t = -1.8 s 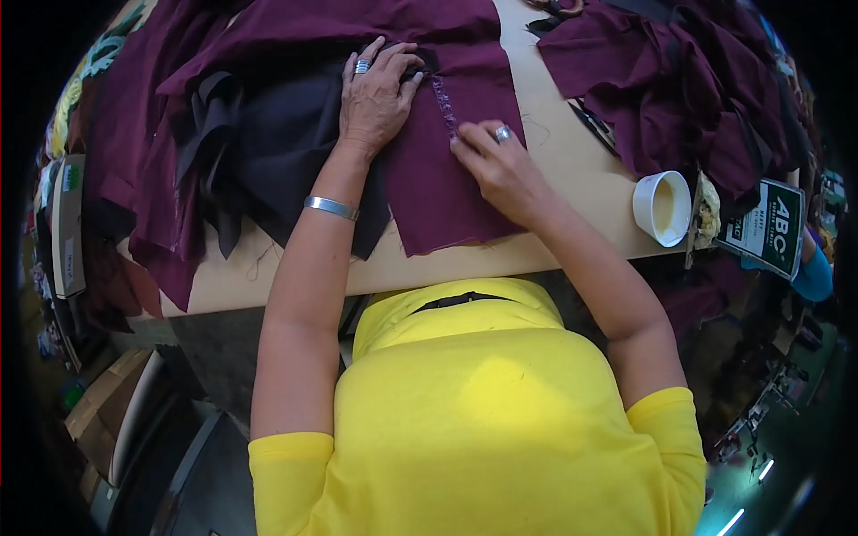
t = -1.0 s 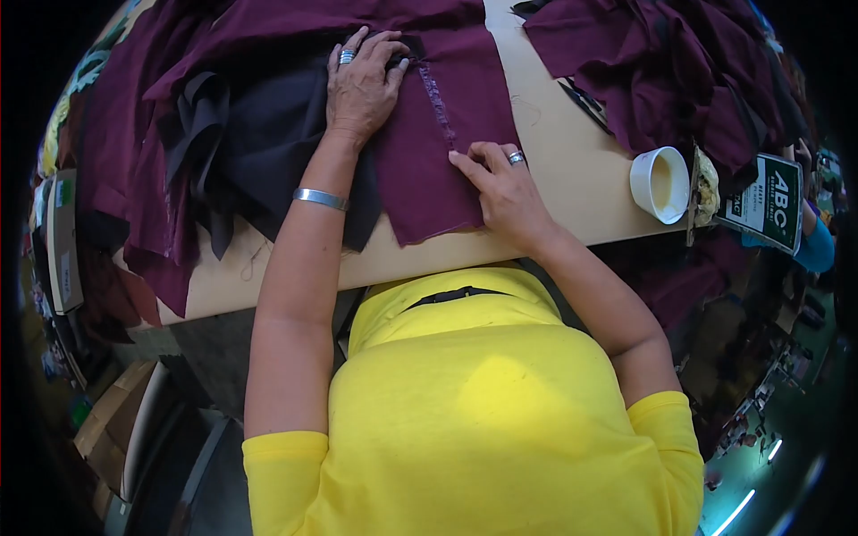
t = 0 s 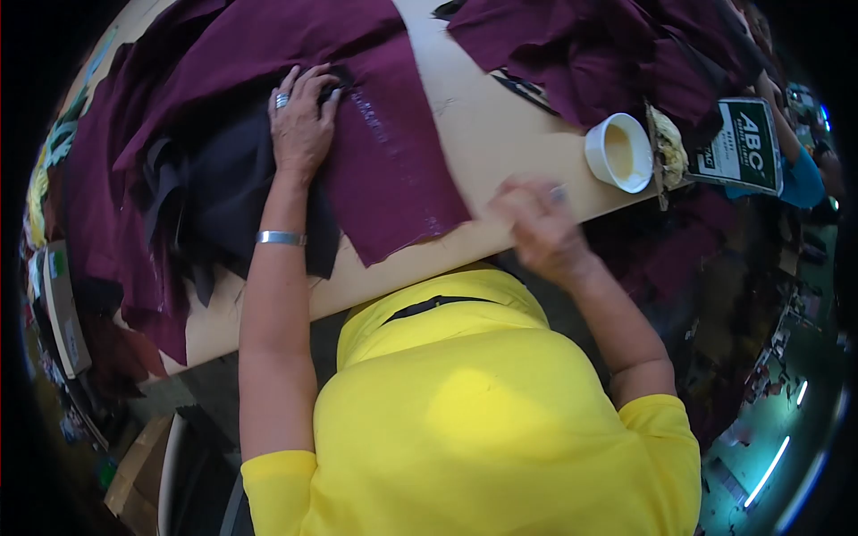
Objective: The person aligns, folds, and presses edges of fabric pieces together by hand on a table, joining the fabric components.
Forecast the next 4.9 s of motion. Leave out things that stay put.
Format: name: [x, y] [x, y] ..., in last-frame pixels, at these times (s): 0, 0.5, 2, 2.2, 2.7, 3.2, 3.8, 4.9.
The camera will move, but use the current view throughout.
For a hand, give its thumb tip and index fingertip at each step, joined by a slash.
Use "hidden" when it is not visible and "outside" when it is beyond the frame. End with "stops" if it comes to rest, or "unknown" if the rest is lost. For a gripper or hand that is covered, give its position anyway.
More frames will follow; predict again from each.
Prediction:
maroon garment piece with dark lining: [261, 121] [261, 121] [261, 121] [261, 121] [261, 121] [261, 121] [234, 108] [286, 70]
right hand: [517, 219]/[494, 202] [611, 193]/[620, 159] [427, 186]/[401, 188] [426, 194]/[400, 179] [451, 241]/[430, 230] [377, 110]/[353, 104] [420, 105]/[390, 84] [573, 119]/[583, 80]

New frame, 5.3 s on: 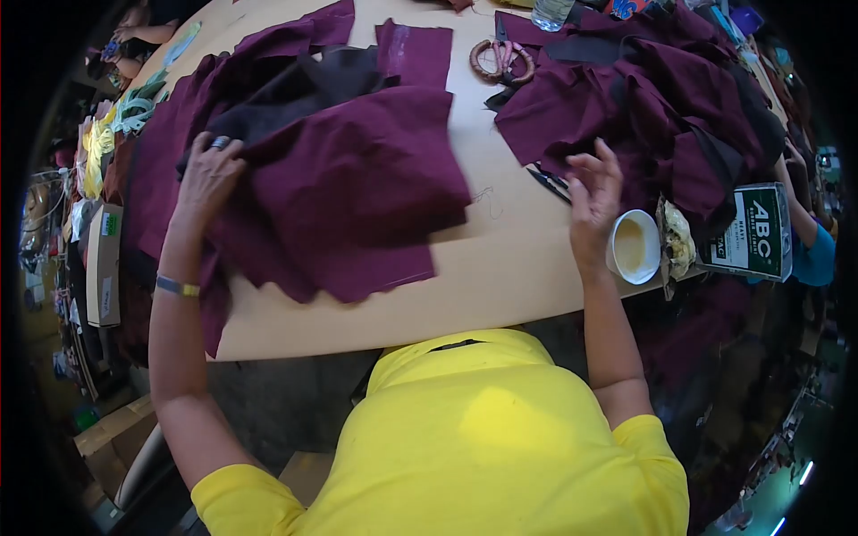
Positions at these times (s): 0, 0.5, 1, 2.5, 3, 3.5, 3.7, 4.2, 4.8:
maroon garment piece with dark lining: [335, 167] [317, 165] [311, 194] [330, 205] [325, 197] stops
left hand: [232, 169]/[235, 171] [408, 159]/[400, 137] [364, 249]/[363, 244] [347, 258]/[344, 246] [409, 271]/[408, 250] [381, 254]/[387, 243] [392, 245]/[395, 232] [398, 238]/[374, 179] [393, 238]/[378, 208]
right hand: [573, 180]/[596, 143] [478, 169]/[474, 116] [499, 202]/[483, 157] [479, 233]/[495, 176] [402, 180]/[412, 127] [423, 164]/[417, 118] [429, 162]/[417, 114] [413, 176]/[431, 115] [432, 200]/[425, 139]

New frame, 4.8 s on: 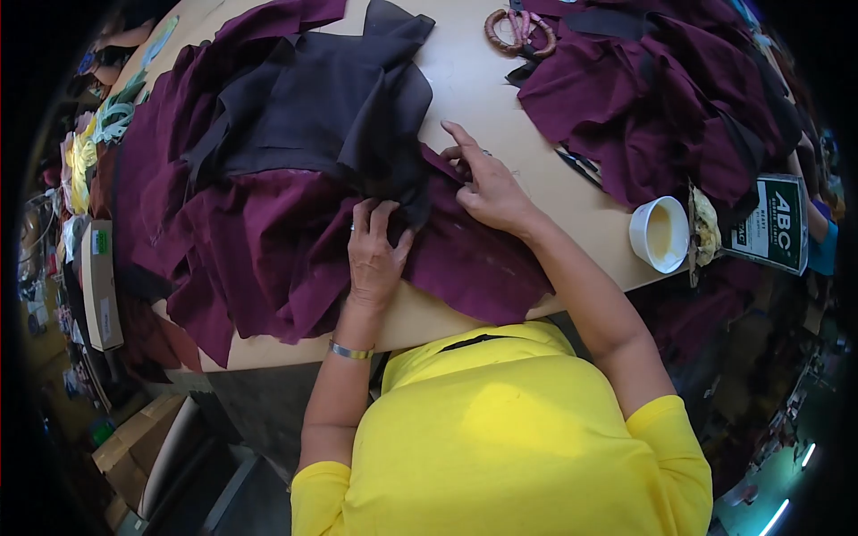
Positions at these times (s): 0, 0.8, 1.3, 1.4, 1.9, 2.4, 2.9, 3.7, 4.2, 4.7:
maroon garment piece with dark lining: [328, 182] [337, 135] [331, 143] [334, 143] [342, 149] [326, 158] stops
left hand: [413, 231]/[395, 199] [403, 197]/[392, 148] [412, 226]/[419, 205] [416, 231]/[419, 204] [444, 220]/[457, 191] [434, 234]/[424, 192] [451, 219]/[456, 202] stops
right hand: [456, 187]/[447, 120] [454, 153]/[452, 90] [470, 184]/[471, 122] [484, 188]/[480, 131] [487, 177]/[477, 134] [486, 163]/[457, 126] [477, 173]/[464, 133] [488, 164]/[466, 137] stops

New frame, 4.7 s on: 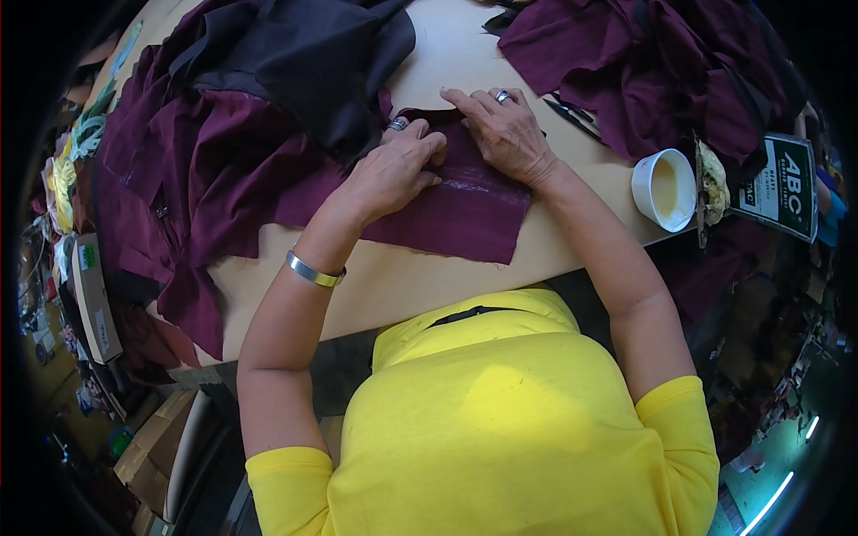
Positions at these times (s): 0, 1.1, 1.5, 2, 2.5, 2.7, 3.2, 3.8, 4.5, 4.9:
left hand: [434, 179]/[430, 159] [435, 178]/[435, 169] [434, 174]/[439, 159] [435, 169]/[431, 165] [423, 173]/[432, 164] [424, 181]/[437, 168] [436, 180]/[433, 167] [460, 179]/[470, 170] [474, 186]/[490, 186] [494, 188]/[505, 186]

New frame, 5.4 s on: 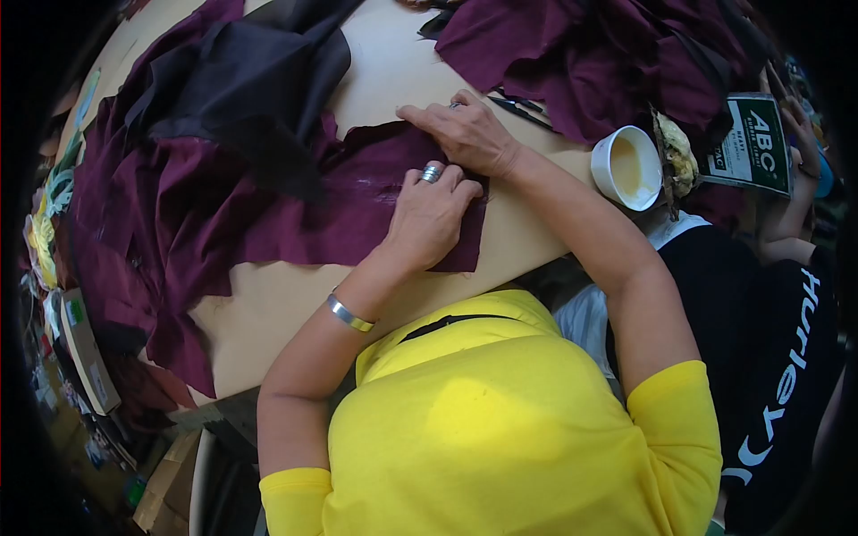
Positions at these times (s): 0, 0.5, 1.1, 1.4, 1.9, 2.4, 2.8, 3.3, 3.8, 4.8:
maroon garment piece with dark lining: [252, 169] [241, 172] [242, 169] [241, 173] [234, 170] [232, 166] stops
left hand: [458, 203]/[479, 196] [406, 197]/[406, 186] [365, 198]/[373, 190] [361, 201]/[368, 192] [345, 201]/[351, 192] [329, 201]/[336, 193] [319, 203]/[328, 193] [315, 198]/[324, 183] [323, 204]/[333, 191] [317, 191]/[329, 181]
right hand: [426, 128]/[397, 108] [434, 130]/[398, 112] [434, 130]/[399, 113] [430, 130]/[399, 114] [431, 127]/[399, 113] [430, 125]/[400, 113] [427, 127]/[399, 113] [430, 128]/[402, 111] [335, 130]/[300, 96] [301, 129]/[306, 69]

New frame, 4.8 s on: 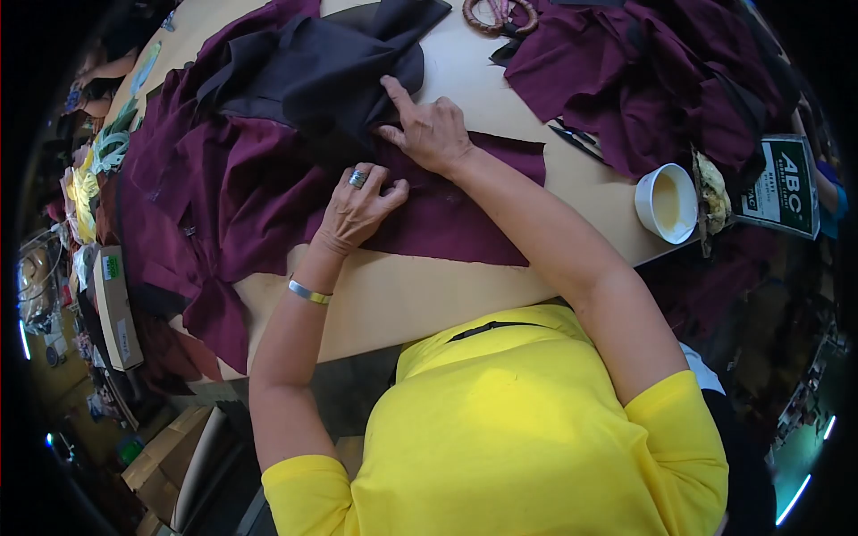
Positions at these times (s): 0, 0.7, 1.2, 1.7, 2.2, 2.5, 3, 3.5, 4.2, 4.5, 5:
left hand: [387, 191]/[400, 184] [396, 195]/[408, 186] [393, 194]/[409, 185] [410, 199]/[388, 154] [370, 191]/[381, 151] [450, 247]/[461, 232] [478, 236]/[496, 218] [483, 246]/[503, 234] [482, 273]/[514, 259] [486, 270]/[515, 252] [480, 263]/[508, 241]
right hand: [378, 133]/[388, 78] [408, 135]/[406, 74] [425, 112]/[423, 58] [463, 157]/[447, 105] [481, 167]/[464, 127] [493, 178]/[495, 130] [516, 191]/[513, 144] [530, 202]/[520, 156] [532, 189]/[518, 159] stops

